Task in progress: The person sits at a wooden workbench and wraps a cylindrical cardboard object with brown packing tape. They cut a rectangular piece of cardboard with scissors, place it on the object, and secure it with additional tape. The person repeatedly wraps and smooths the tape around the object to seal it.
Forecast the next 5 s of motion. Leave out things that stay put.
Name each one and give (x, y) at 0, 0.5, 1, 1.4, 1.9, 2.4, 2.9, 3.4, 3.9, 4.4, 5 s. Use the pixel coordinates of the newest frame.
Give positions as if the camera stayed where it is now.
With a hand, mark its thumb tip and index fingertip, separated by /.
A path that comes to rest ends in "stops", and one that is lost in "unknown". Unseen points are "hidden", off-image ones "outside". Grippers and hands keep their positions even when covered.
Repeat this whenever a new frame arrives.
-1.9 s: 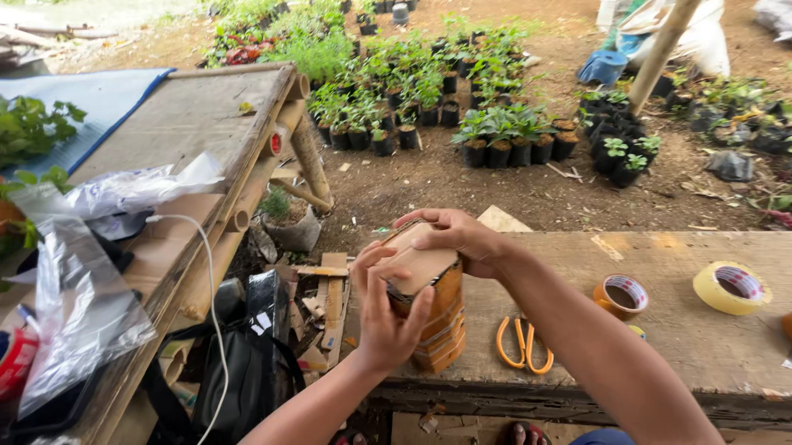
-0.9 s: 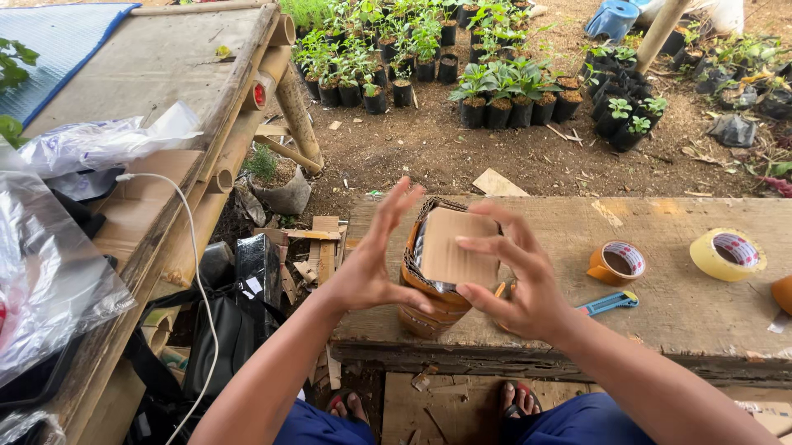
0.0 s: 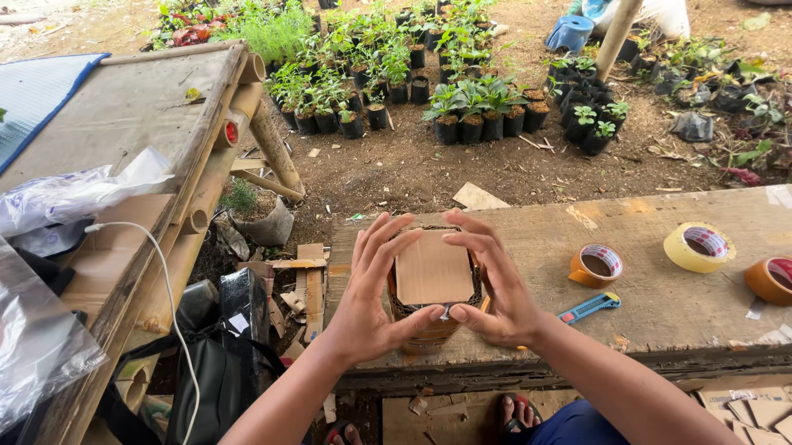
brown packing tape roll: (595, 266) (595, 266) (595, 266) (595, 266) (595, 266) (593, 249) (567, 255) (523, 323) (566, 246) (528, 247) (524, 253)
left hand: (442, 311)/(418, 229) (440, 296)/(409, 212) (441, 304)/(408, 214) (446, 317)/(407, 211) (329, 314)/(263, 256) (372, 345)/(349, 310) (533, 332)/(539, 288) (453, 255)/(456, 249) (345, 208)/(352, 217) (344, 234)/(351, 238) (354, 252)/(360, 257)
right hand: (452, 309)/(447, 240) (461, 291)/(457, 224) (458, 302)/(451, 230) (456, 303)/(451, 227) (589, 254)/(592, 241) (596, 272)/(594, 261) (572, 288)/(580, 294) (517, 377)/(541, 325) (555, 255)/(577, 251) (530, 220)/(546, 235) (523, 224)/(537, 241)

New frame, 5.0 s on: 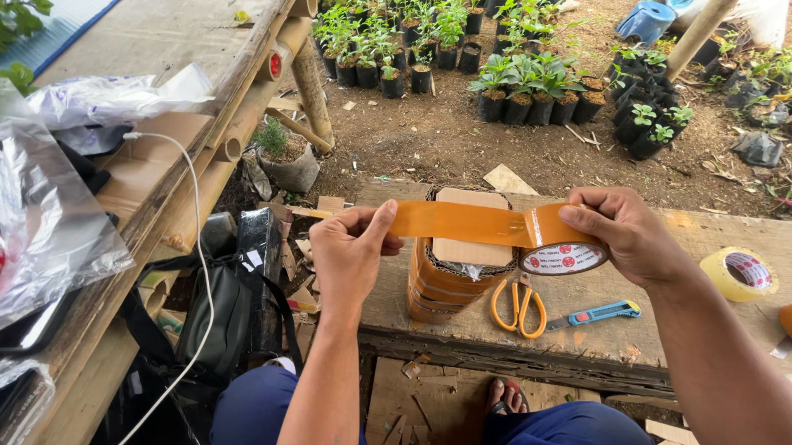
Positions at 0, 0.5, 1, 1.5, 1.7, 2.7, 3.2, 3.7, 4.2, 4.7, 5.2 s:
tape-wrapped cardboard tube package: (453, 267) (453, 267) (453, 267) (453, 267) (453, 267) (429, 254) (445, 251) (440, 252) (454, 251) (441, 251) (430, 239)
square cardboard lid piece: (473, 227) (473, 227) (473, 227) (473, 227) (473, 227) (433, 239) (452, 239) (449, 239) (462, 234) (443, 234) (436, 221)
brown packing tape roll: (563, 240) (557, 239) (557, 233) (538, 236) (531, 234) (524, 285) (521, 307) (512, 309) (515, 316) (496, 323) (487, 312)
left hand: (388, 205)/(392, 213) (385, 211)/(395, 233) (384, 207)/(393, 231) (402, 213)/(400, 241) (402, 217)/(393, 246) (476, 295)/(468, 216) (462, 304)/(491, 225) (459, 297)/(486, 221) (488, 275)/(466, 231) (469, 272)/(457, 236) (464, 262)/(488, 246)
right hand: (569, 209)/(580, 230) (566, 207)/(577, 227) (562, 197)/(567, 217) (555, 196)/(557, 210) (554, 195)/(552, 207) (525, 268)/(532, 278) (531, 289)/(538, 313) (519, 290)/(530, 317) (522, 297)/(524, 319) (503, 303)/(503, 326) (493, 287)/(487, 309)

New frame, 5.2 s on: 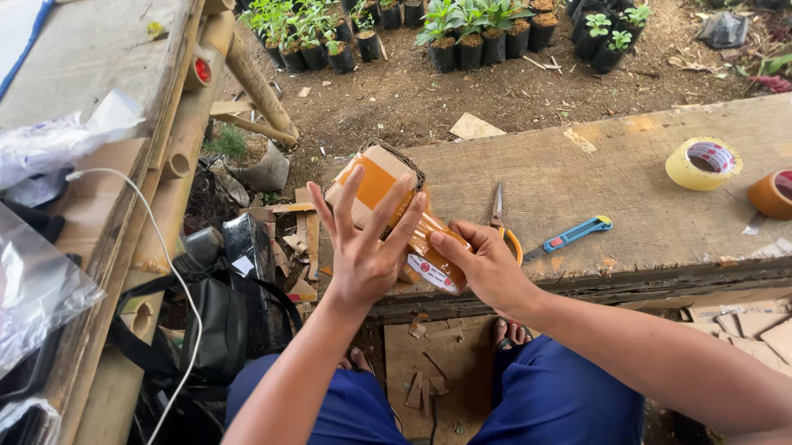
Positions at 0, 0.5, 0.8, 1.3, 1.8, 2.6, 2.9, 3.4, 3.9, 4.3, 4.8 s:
tape-wrapped cardboard tube package: (381, 204) (377, 211) (384, 198) (380, 200) (384, 199) (391, 196) (405, 191) (374, 195) (378, 196) (372, 194) (374, 186)
square cardboard lid piece: (374, 185) (371, 187) (378, 178) (373, 178) (380, 181) (388, 167) (409, 155) (365, 174) (372, 167) (365, 166) (366, 163)
brown packing tape roll: (439, 260) (416, 267) (416, 267) (416, 267) (416, 267) (416, 267) (416, 267) (402, 264) (422, 266) (419, 267) (426, 274)
left hand: (410, 218)/(425, 197) (408, 257)/(418, 209) (383, 218)/(366, 162) (394, 221)/(341, 122) (395, 235)/(346, 147) (403, 220)/(365, 140) (404, 213)/(369, 138) (386, 262)/(350, 215) (428, 304)/(392, 234) (426, 299)/(395, 232) (432, 307)/(406, 230)
right hand: (442, 235)/(443, 257) (445, 213)/(445, 193) (398, 221)/(374, 129) (406, 233)/(384, 113) (404, 239)/(390, 120) (420, 223)/(400, 118) (437, 215)/(413, 169) (400, 225)/(378, 168) (393, 224)/(378, 166) (387, 219)/(367, 155) (553, 255)/(548, 244)

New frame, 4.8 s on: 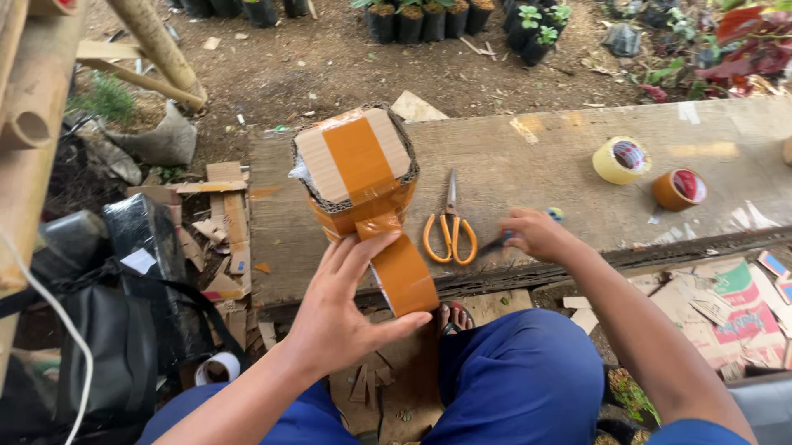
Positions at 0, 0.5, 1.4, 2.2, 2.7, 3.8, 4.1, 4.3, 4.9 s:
tape-wrapped cardboard tube package: (359, 183) (359, 183) (359, 188) (361, 197) (368, 200) (361, 200) (349, 203) (359, 206) (345, 225)
square cardboard lid piece: (354, 153) (354, 153) (356, 147) (359, 146) (369, 158) (354, 159) (350, 160) (374, 151) hidden
brown packing tape roll: (402, 277) (400, 267) (405, 270) (348, 318) (165, 139) (276, 33) (266, 87) (269, 137) (291, 110)
blue utility knife: (520, 230) (526, 185) (409, 193) (416, 193) hidden (551, 237) stops
left hand: (420, 318)/(389, 230) (418, 317)/(380, 224) (424, 316)/(401, 227) (334, 361)/(349, 281) (197, 173)/(133, 76) (206, 9)/(250, 8) (192, 75)/(233, 51) (192, 131)/(237, 104) (197, 95)/(248, 82)
right hand: (506, 245)/(501, 235) (485, 190)/(465, 181) (386, 215)/(383, 155) (375, 220)/(378, 158) (367, 237)/(390, 168) (423, 221)/(458, 120) (379, 226)/(412, 76) (394, 171)/(384, 86) (313, 175)/(320, 80)

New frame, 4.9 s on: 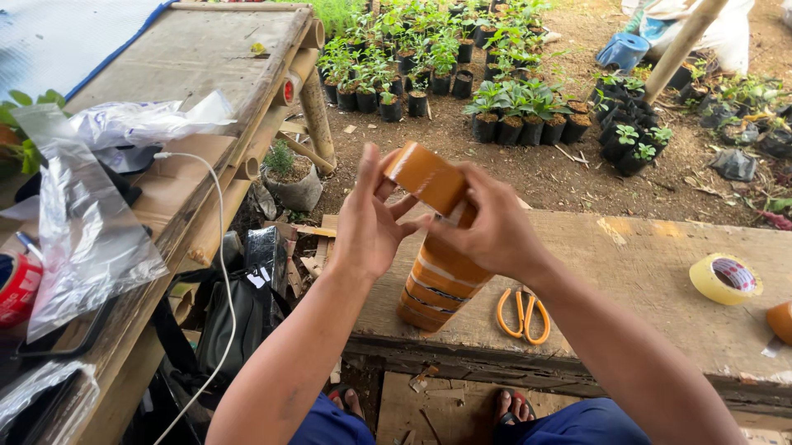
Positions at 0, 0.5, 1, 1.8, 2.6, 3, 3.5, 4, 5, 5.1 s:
tape-wrapped cardboard tube package: (445, 269) (445, 269) (447, 261) (453, 271) (471, 283) (463, 280) (467, 271) (475, 271) (446, 249) (442, 254)
square cardboard lid piece: hidden hidden hidden hidden (478, 263) (459, 257) (458, 260) (466, 255) (433, 236) (435, 230)
brown packing tape roll: (427, 177) (458, 184) (450, 178) (467, 190) (492, 219) (556, 246) (550, 271) (546, 285) (493, 288) (488, 288)
left hand: (378, 159)/(400, 156) (410, 165)/(402, 150) (425, 196)/(419, 190) (444, 228)/(425, 196) (504, 280)/(487, 208) (476, 280)/(449, 213) (473, 288)/(449, 219) (483, 289)/(458, 211) (453, 272)/(450, 217) (445, 269)/(445, 217)
right hand: (435, 220)/(453, 160) (457, 187)/(474, 170) (476, 184)/(493, 161) (489, 192)/(488, 178) (461, 184)/(477, 212) (507, 216)/(519, 242) (522, 251)/(530, 277) (519, 263)/(521, 286) (492, 263)/(486, 279) (489, 263)/(484, 277)

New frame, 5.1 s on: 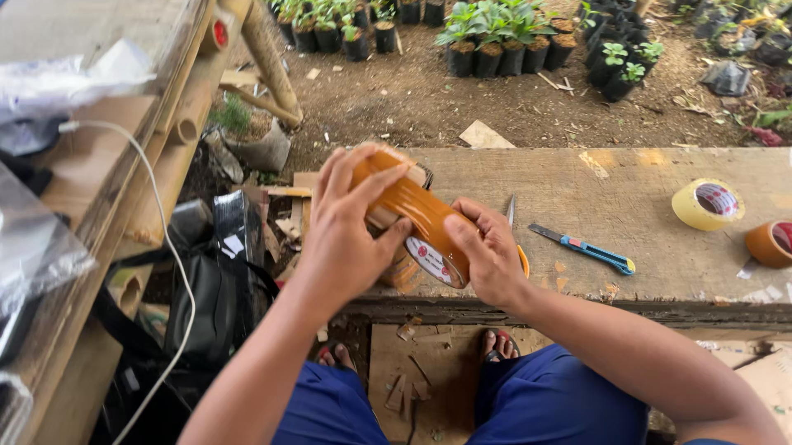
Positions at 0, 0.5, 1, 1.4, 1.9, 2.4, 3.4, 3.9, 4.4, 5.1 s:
tape-wrapped cardboard tube package: (394, 216) (383, 217) (384, 210) (382, 210) (373, 206) (369, 202) (386, 203) (394, 201) (384, 199) (391, 188)
square cardboard lid piece: (394, 185) (382, 178) (379, 188) (378, 180) (363, 167) (359, 171) (386, 190) (392, 188) (383, 185) (388, 172)
brown packing tape roll: (443, 251) (447, 261) (444, 277) (441, 274) (420, 259) (416, 266) (404, 287) (404, 287) (404, 285) (412, 279)
left hand: (403, 230)/(399, 171) (397, 228)/(396, 169) (412, 230)/(400, 187) (403, 219)/(403, 175) (391, 199)/(403, 170) (378, 216)/(408, 177) (395, 234)/(383, 163) (398, 224)/(404, 143) (404, 315)/(385, 260) (423, 310)/(400, 246)
right hand: (450, 219)/(448, 234) (451, 229)/(441, 247) (453, 262)/(450, 277) (450, 256)/(447, 272) (432, 237)/(421, 247) (422, 235)/(405, 244) (405, 246)/(388, 140) (404, 246)/(408, 111) (392, 250)/(374, 158) (557, 226)/(558, 212)

